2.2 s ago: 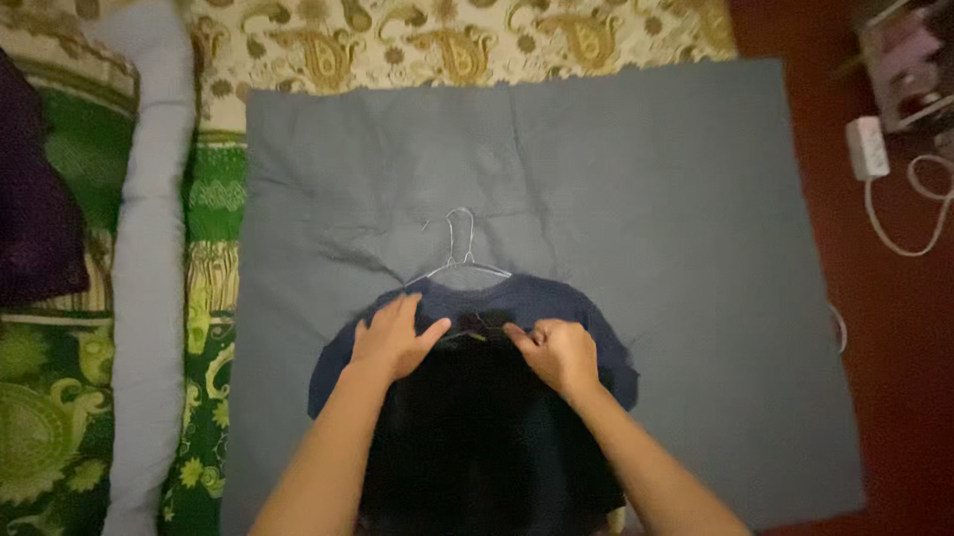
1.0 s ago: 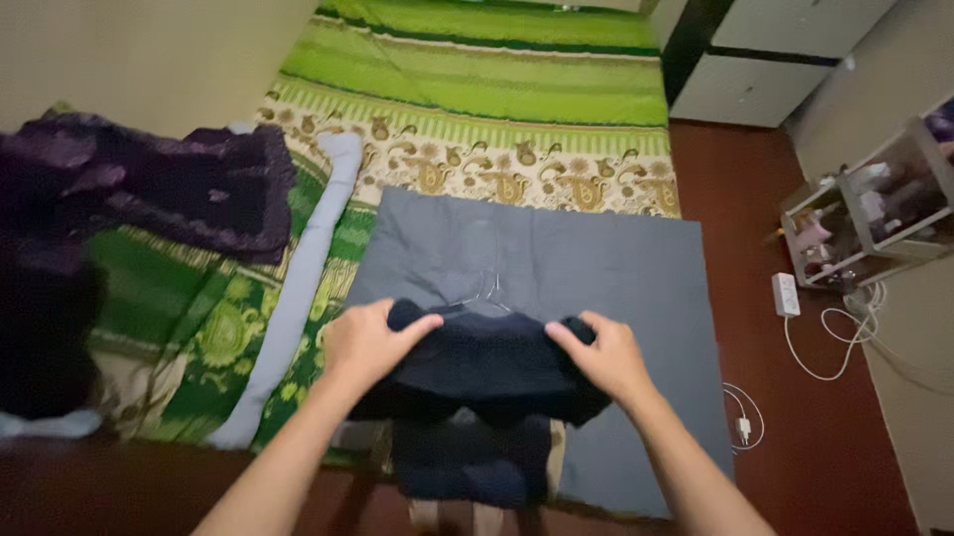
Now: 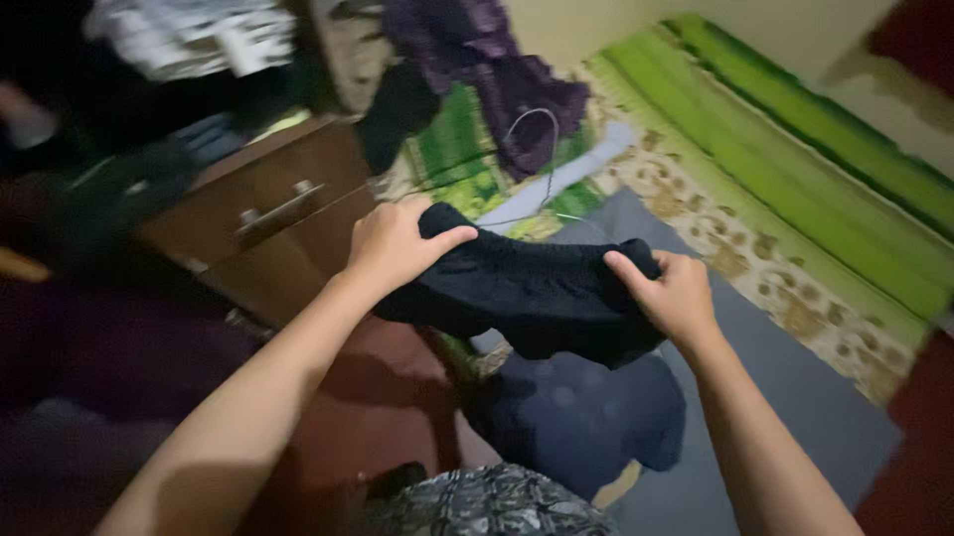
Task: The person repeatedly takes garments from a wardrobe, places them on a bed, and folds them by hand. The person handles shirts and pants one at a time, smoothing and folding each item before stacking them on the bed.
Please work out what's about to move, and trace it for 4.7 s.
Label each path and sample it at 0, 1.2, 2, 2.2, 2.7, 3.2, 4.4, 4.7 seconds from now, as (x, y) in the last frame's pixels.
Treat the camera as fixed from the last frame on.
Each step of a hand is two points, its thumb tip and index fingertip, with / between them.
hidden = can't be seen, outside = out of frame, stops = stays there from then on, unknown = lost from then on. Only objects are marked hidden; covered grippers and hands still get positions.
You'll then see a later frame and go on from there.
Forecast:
dark shorts with neon drawstring on hanger: (522, 295) (144, 393) outside outside (34, 177) (12, 217) outside outside
maroon shirt with yellow print: (119, 350) (119, 350) (119, 350) (119, 350) (119, 350) outside outside outside
left hand: (472, 235)/(431, 219) outside outside outside outside outside outside outside
right hand: (613, 258)/(637, 279) (108, 447)/(121, 420) outside outside outside outside outside outside

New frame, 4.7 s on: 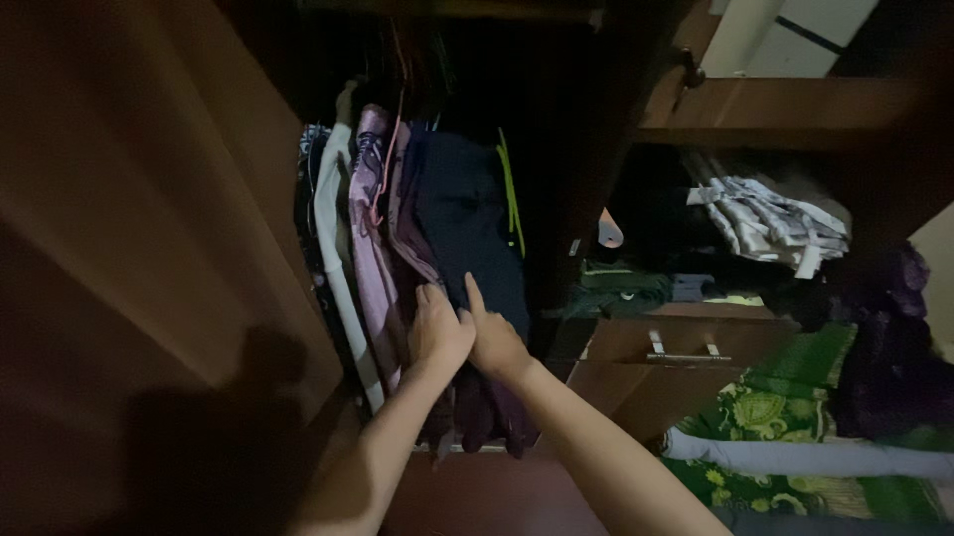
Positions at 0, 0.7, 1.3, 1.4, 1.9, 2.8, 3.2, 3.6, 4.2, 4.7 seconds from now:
dark shorts with neon drawstring on hanger: (470, 223) (445, 240) stops
maroon shirt with yellow print: (440, 268) (515, 394) stops
left hand: (463, 311)/(437, 292) (601, 362)/(573, 303) (820, 458)/(803, 377) (853, 478)/(836, 394) outside outside outside outside outside outside
right hand: (463, 334)/(474, 274) (567, 389)/(594, 322) (801, 513)/(867, 471) outside/(916, 514) outside outside outside outside outside outside

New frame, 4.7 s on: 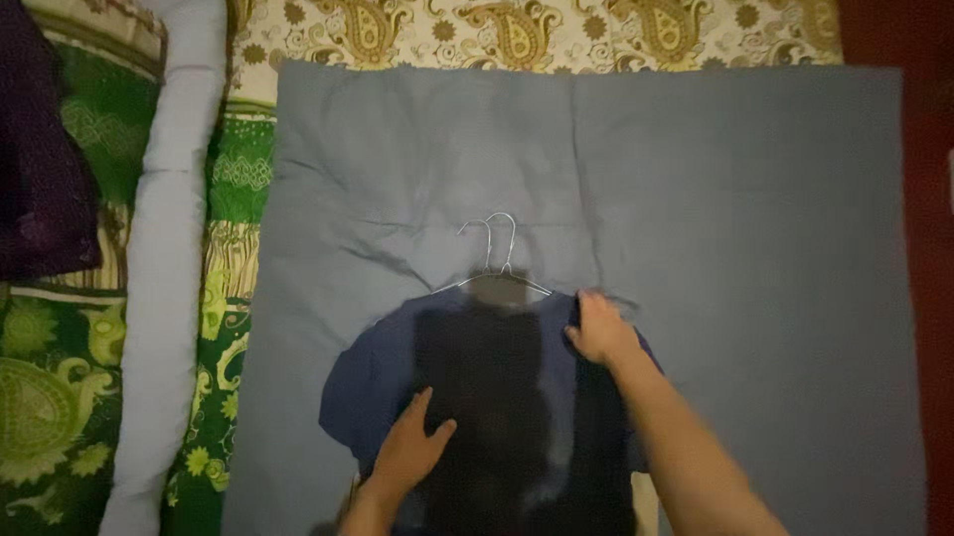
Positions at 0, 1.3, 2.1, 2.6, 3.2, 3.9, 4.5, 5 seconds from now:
navy T-shirt on wire hanger: (492, 409) outside hidden hidden hidden hidden outside hidden
left hand: (452, 421)/(425, 387) (410, 502)/(390, 490) outside unknown
right hand: (566, 329)/(582, 289) (603, 501)/(629, 471) outside unknown

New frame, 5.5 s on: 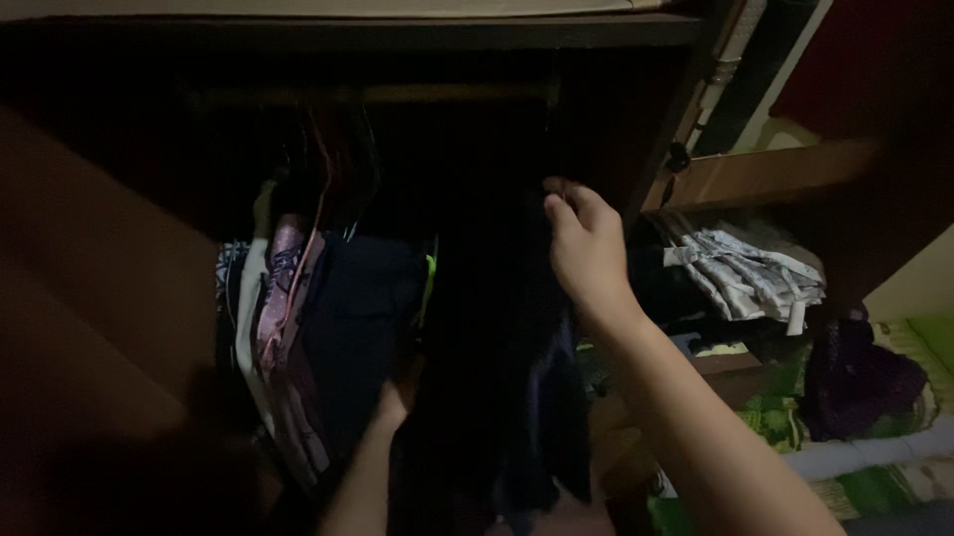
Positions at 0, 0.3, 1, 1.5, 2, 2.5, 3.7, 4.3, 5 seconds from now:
navy T-shirt on wire hanger: (522, 357) (518, 368) (460, 376) (462, 341) (488, 364) (491, 377) hidden hidden hidden
left hand: (403, 356)/(406, 346) (444, 382)/(426, 353) (478, 395)/(435, 367) (460, 441)/(443, 440) (533, 482)/(523, 484) (720, 477)/(711, 465) outside outside outside
right hand: (560, 207)/(552, 194) (533, 213)/(529, 212) (407, 248)/(426, 211) (416, 414)/(422, 360) (598, 456)/(604, 418) outside/(843, 509) outside outside outside

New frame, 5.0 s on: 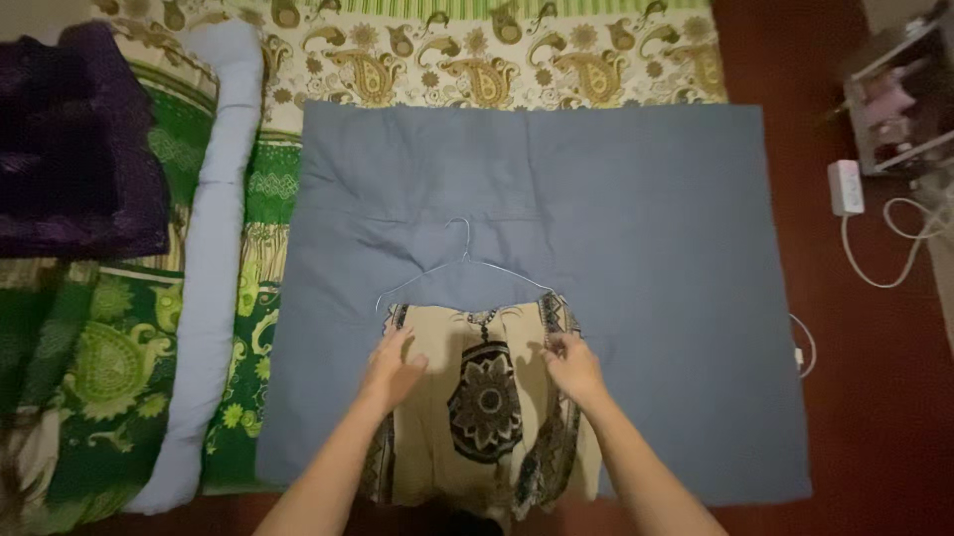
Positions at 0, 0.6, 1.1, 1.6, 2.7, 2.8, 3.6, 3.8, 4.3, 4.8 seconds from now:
beige patterned garment on wire hanger: (481, 402) (489, 347) (488, 341) (475, 367) (516, 330) (538, 367) outside outside outside outside
left hand: (422, 358)/(407, 327) (408, 298)/(382, 286) (392, 265)/(398, 279) (345, 327)/(371, 351) (249, 144)/(267, 213) (224, 115)/(251, 186) (121, 501)/(155, 508) outside outside outside
right hand: (543, 353)/(553, 339) (551, 265)/(571, 249) (562, 260)/(573, 274) (579, 292)/(595, 309) (710, 110)/(735, 152) (758, 68)/(769, 117) (822, 163)/(864, 210) (733, 221)/(790, 252) (504, 517)/(591, 496) outside

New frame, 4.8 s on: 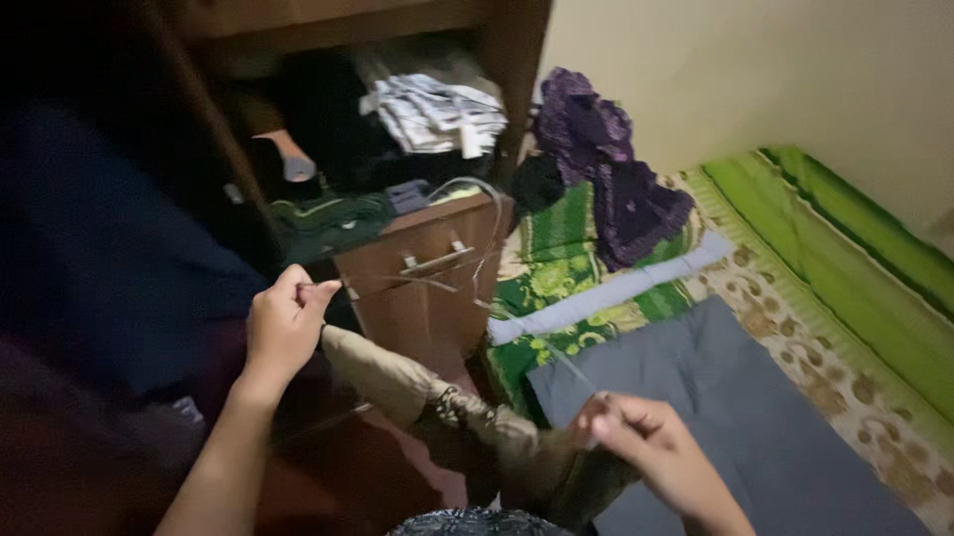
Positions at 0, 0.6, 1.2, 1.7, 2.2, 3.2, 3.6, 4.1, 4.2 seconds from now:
dark shorts with neon drawstring on hanger: hidden outside outside outside outside outside outside (62, 152) (80, 134)
navy T-shirt on wire hanger: (112, 253) (112, 253) (112, 253) (112, 253) (112, 253) (112, 253) (112, 253) (151, 175) (169, 167)
beige patterned garment on wire hanger: (462, 424) (208, 412) (82, 331) (106, 299) (46, 248) (24, 214) (14, 196) (38, 205) (49, 205)
left hand: (337, 279)/(307, 300) (235, 263)/(221, 242) (177, 257)/(164, 224) (130, 312)/(166, 299) (165, 267)/(171, 250) outside outside outside (37, 185)/(11, 138)
right hand: (596, 421)/(598, 444) (319, 483)/(308, 421) (107, 391)/(110, 313) (113, 243)/(92, 189) (49, 149)/(35, 92) (81, 171)/(99, 126) (113, 181)/(120, 99) (121, 185)/(130, 109) (122, 183)/(137, 114)

